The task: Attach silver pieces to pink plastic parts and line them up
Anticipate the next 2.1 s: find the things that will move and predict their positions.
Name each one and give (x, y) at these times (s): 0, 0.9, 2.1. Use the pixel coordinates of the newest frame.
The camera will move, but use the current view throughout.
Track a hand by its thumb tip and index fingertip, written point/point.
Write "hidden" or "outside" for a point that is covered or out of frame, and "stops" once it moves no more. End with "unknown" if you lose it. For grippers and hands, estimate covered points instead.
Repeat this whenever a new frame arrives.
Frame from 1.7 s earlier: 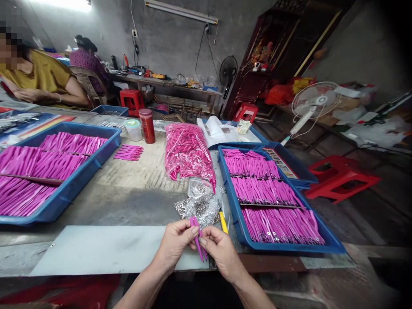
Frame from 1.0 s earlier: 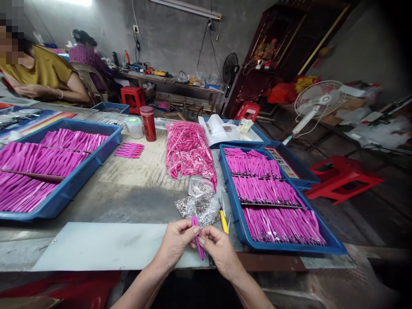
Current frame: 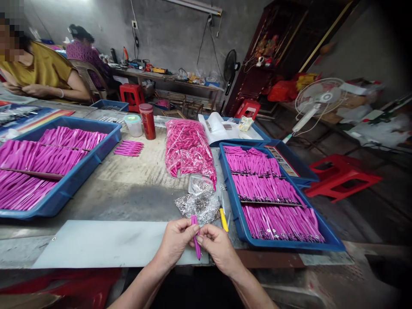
long magenta plastic part: (196, 237) (195, 238) (192, 221)
left hand: (203, 226)/(200, 235) (201, 224)/(197, 234) (197, 214)/(195, 221)
right hand: (195, 236)/(200, 242) (194, 236)/(199, 242) (194, 224)/(196, 227)

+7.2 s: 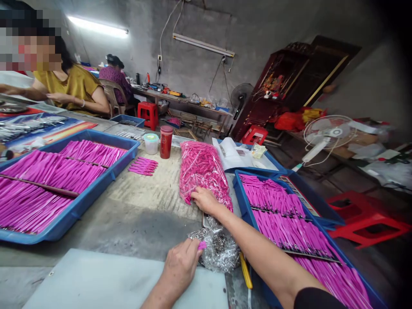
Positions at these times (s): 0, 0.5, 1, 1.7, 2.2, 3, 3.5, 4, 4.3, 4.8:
long magenta plastic part: (201, 246) (200, 244) (204, 253) (211, 266) (211, 267) (211, 271) (213, 277) stops
short glossy dark pink plastic piece: hidden (204, 197) (216, 242) (222, 259) (222, 261) (219, 269) (221, 276) stops
left hand: (199, 249)/(200, 248) (198, 250)/(200, 246) (202, 258)/(203, 253) (210, 270)/(207, 266) (210, 272)/(207, 268) (212, 276)/(208, 273) (213, 284)/(211, 277) stops
right hand: (194, 198)/(191, 200) (203, 200)/(204, 200) (220, 233)/(219, 238) (226, 248)/(226, 255) (227, 251)/(226, 260) (222, 257)/(222, 266) (220, 282)/(214, 275) (220, 284)/(213, 278) (219, 284)/(213, 278) (221, 283)/(214, 275)

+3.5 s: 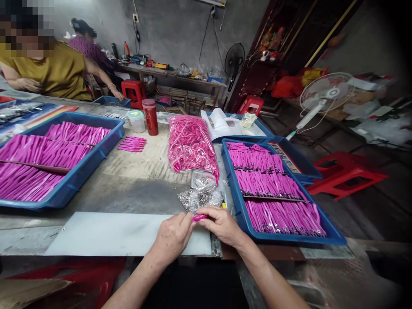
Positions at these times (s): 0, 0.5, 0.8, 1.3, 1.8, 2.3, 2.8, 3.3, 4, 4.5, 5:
left hand: (193, 223)/(193, 220) (193, 223)/(194, 219) (193, 223)/(194, 221) (194, 222)/(193, 220) (194, 221)/(194, 219) (195, 221)/(194, 220) (193, 219)/(196, 224) (195, 219)/(196, 228) (193, 224)/(193, 224) (192, 224)/(191, 225) (189, 220)/(187, 222)
right hand: (198, 220)/(194, 217) (198, 222)/(193, 219) (198, 222)/(194, 219) (199, 221)/(195, 217) (198, 220)/(194, 217) (198, 220)/(194, 218) (203, 214)/(199, 207) (200, 217)/(196, 214) (200, 222)/(195, 218) (202, 222)/(196, 215) (212, 203)/(207, 202)

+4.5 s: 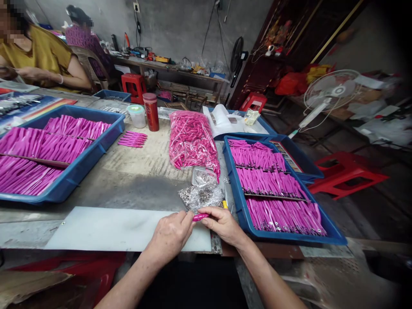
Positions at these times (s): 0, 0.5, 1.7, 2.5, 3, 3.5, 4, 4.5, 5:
right hand: (202, 220)/(196, 212) (212, 200)/(208, 199) (205, 197)/(203, 199) (206, 196)/(205, 199) (205, 196)/(206, 200) (205, 196)/(204, 199) (205, 199)/(204, 205) (194, 212)/(193, 218) (196, 212)/(194, 219)

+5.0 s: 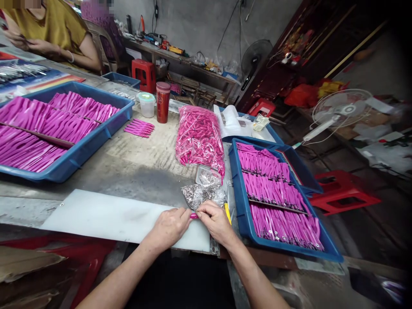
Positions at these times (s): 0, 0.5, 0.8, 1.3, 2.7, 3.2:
right hand: (199, 211)/(196, 217) (197, 214)/(194, 219) (210, 201)/(205, 203) (209, 197)/(208, 201) (199, 213)/(201, 221) (199, 213)/(200, 220)

